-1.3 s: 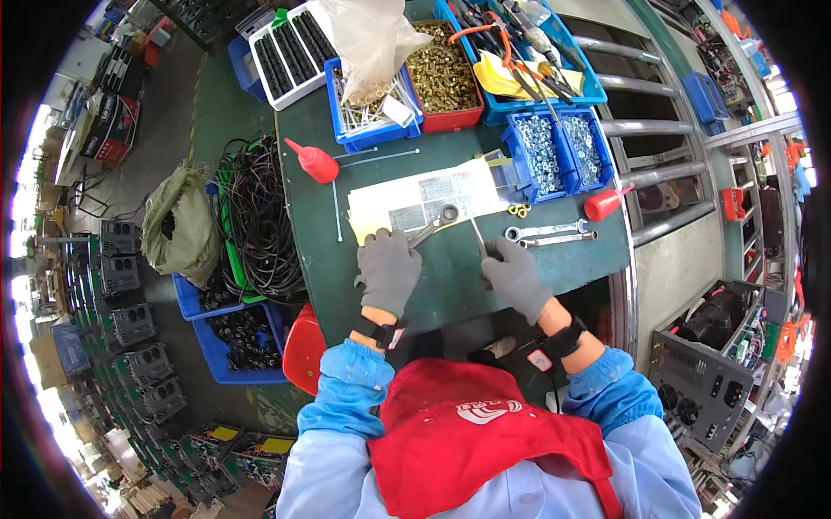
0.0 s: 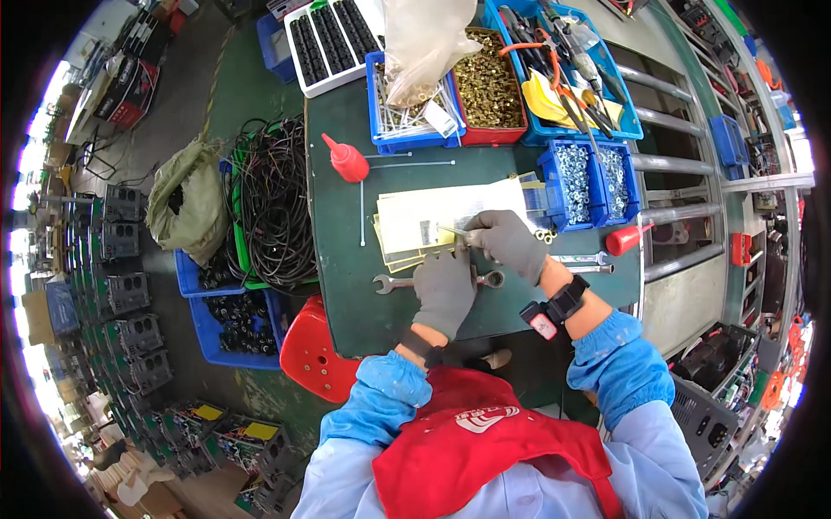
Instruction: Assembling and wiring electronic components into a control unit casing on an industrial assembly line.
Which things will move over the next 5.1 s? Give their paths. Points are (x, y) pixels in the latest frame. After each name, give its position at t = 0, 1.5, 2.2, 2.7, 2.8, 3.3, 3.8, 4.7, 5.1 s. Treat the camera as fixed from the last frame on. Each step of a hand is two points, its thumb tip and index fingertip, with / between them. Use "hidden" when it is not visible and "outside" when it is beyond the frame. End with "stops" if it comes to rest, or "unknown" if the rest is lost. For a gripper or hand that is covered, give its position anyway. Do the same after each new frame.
metal tweezers: (460, 232) (650, 472) (672, 469) (668, 470) (668, 470) hidden hidden hidden hidden
translucent printed sticker film: (441, 234) (648, 458) (682, 451) (682, 450) (683, 449) (679, 449) hidden hidden hidden
long white strip of barcode labels: hidden hidden hidden hidden hidden hidden hidden (712, 467) (738, 437)
left hand: (471, 269)/(458, 240) (651, 457)/(647, 451) (681, 447)/(682, 439) (682, 446)/(685, 436) (682, 445)/(685, 435) (680, 439)/(683, 429) (670, 461)/(658, 469) (688, 476)/(685, 473) (709, 437)/(722, 421)
right hand: (474, 235)/(469, 235) (648, 470)/(645, 464) (675, 459)/(673, 459) (674, 458)/(676, 458) (674, 457)/(677, 457) (669, 467)/(670, 465) (661, 465)/(668, 452) (626, 506)/(624, 502) (652, 505)/(651, 500)

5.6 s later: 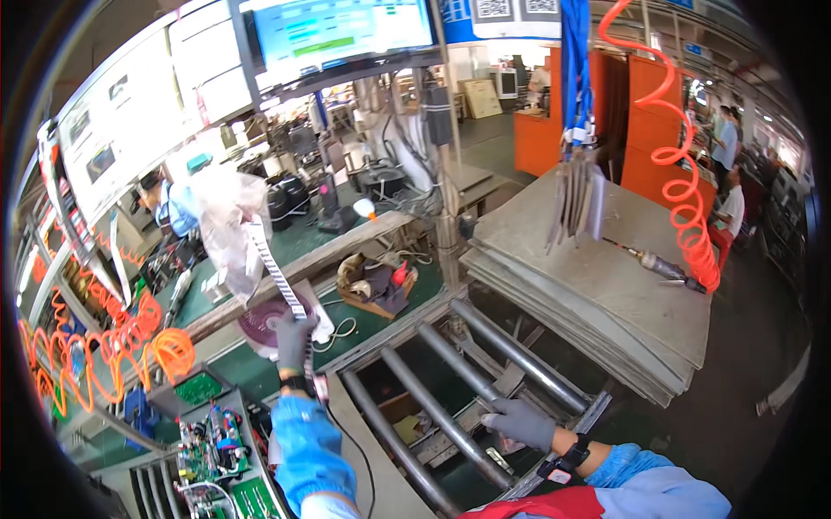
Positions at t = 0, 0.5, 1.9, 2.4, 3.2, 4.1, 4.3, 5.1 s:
metal tweezers: hidden (405, 398) (448, 453) (444, 453) hidden (482, 323) (477, 310) hidden
long white strip of barcode labels: (280, 279) (332, 335) (338, 360) (334, 360) (331, 348) (302, 306) stops
small white barcode label: hidden hidden (421, 454) (423, 453) hidden (469, 311) (465, 298) hidden
left hand: (314, 323)/(309, 315) (429, 432)/(417, 420) (428, 458)/(431, 451) (428, 457)/(431, 450) (424, 455)/(429, 449) (399, 511)/(397, 504) outside outside
right hand: (484, 418)/(483, 419) (404, 418)/(400, 396) (459, 456)/(454, 454) (459, 454)/(455, 462) (457, 454)/(453, 454) (486, 333)/(483, 329) (480, 321)/(478, 316) (478, 279)/(471, 281)

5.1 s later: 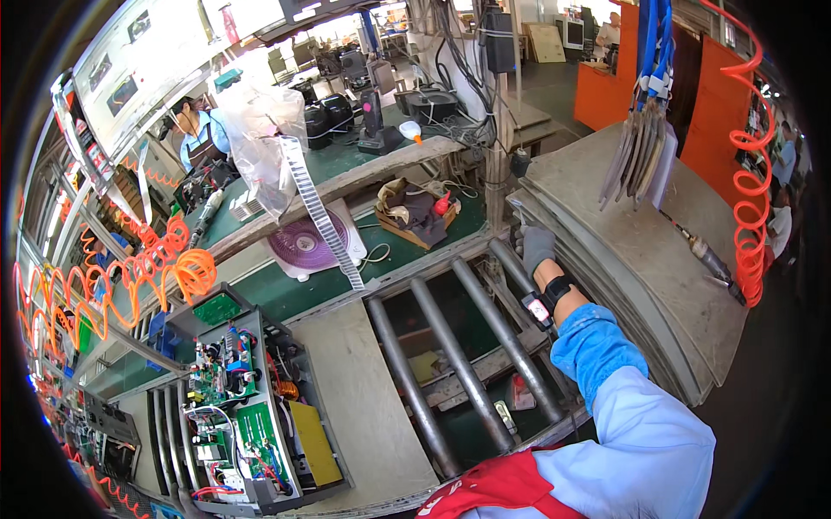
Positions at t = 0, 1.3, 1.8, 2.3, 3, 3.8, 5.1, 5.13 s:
metal tweezers: hidden hidden hidden outside (292, 509) (290, 507) outside outside
small white barcode label: hidden outside outside outside (276, 484) (269, 496) hidden hidden
left hand: (180, 491)/(182, 488) (187, 475)/(189, 469) (185, 471)/(186, 461) (196, 477)/(194, 464) (244, 506)/(238, 496) (258, 508)/(236, 492) outside outside

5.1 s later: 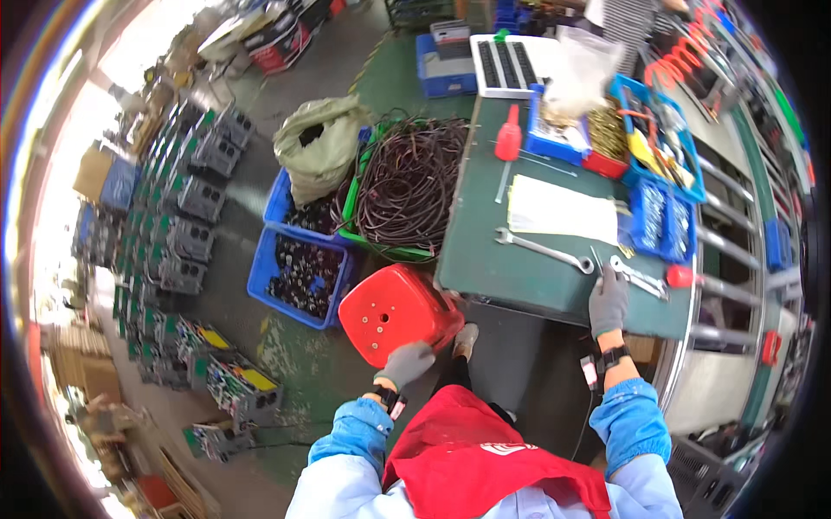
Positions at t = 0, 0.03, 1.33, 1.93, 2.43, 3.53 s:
black power cable with colored wire ends: hidden hidden (194, 186) (431, 482) (512, 468) outside
left hand: (427, 360)/(422, 354) (426, 348)/(421, 342) (196, 194)/(215, 182) (424, 419)/(425, 432) (590, 437)/(587, 440) outside
right hand: (595, 282)/(598, 266) (593, 278)/(597, 262) (597, 281)/(613, 264) (451, 518)/(451, 495) outside unknown

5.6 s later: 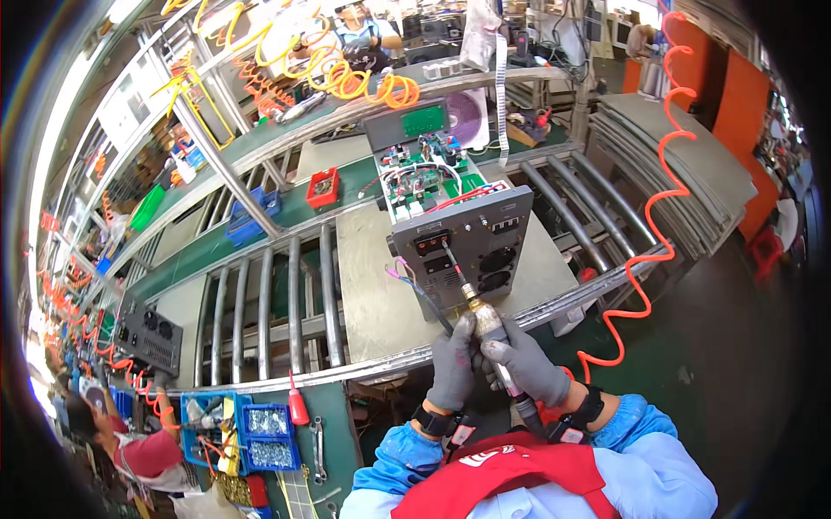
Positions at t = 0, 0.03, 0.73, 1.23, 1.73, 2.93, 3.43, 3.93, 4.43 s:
black power cable with colored wire ends: (439, 315) (438, 315) (436, 302) (435, 301) (406, 299) (424, 304) (425, 308) (376, 307) (396, 318)
pneumatic screwdriver with orange coiled hose: (496, 345) (495, 346) (506, 336) (493, 344) (494, 375) (488, 348) (488, 348) (492, 382) (481, 343)
left hand: (466, 316)/(482, 325) (465, 315)/(480, 325) (469, 304)/(482, 308) (468, 307)/(481, 312) (414, 280)/(428, 274) (455, 309)/(472, 315) (446, 310)/(465, 314) (386, 290)/(402, 298) (408, 313)/(424, 322)
right hand: (489, 348)/(488, 313) (486, 348)/(487, 313) (515, 308)/(491, 327) (492, 324)/(474, 334) (490, 380)/(480, 353) (496, 312)/(467, 341) (486, 329)/(467, 348) (485, 385)/(472, 367) (470, 343)/(462, 321)

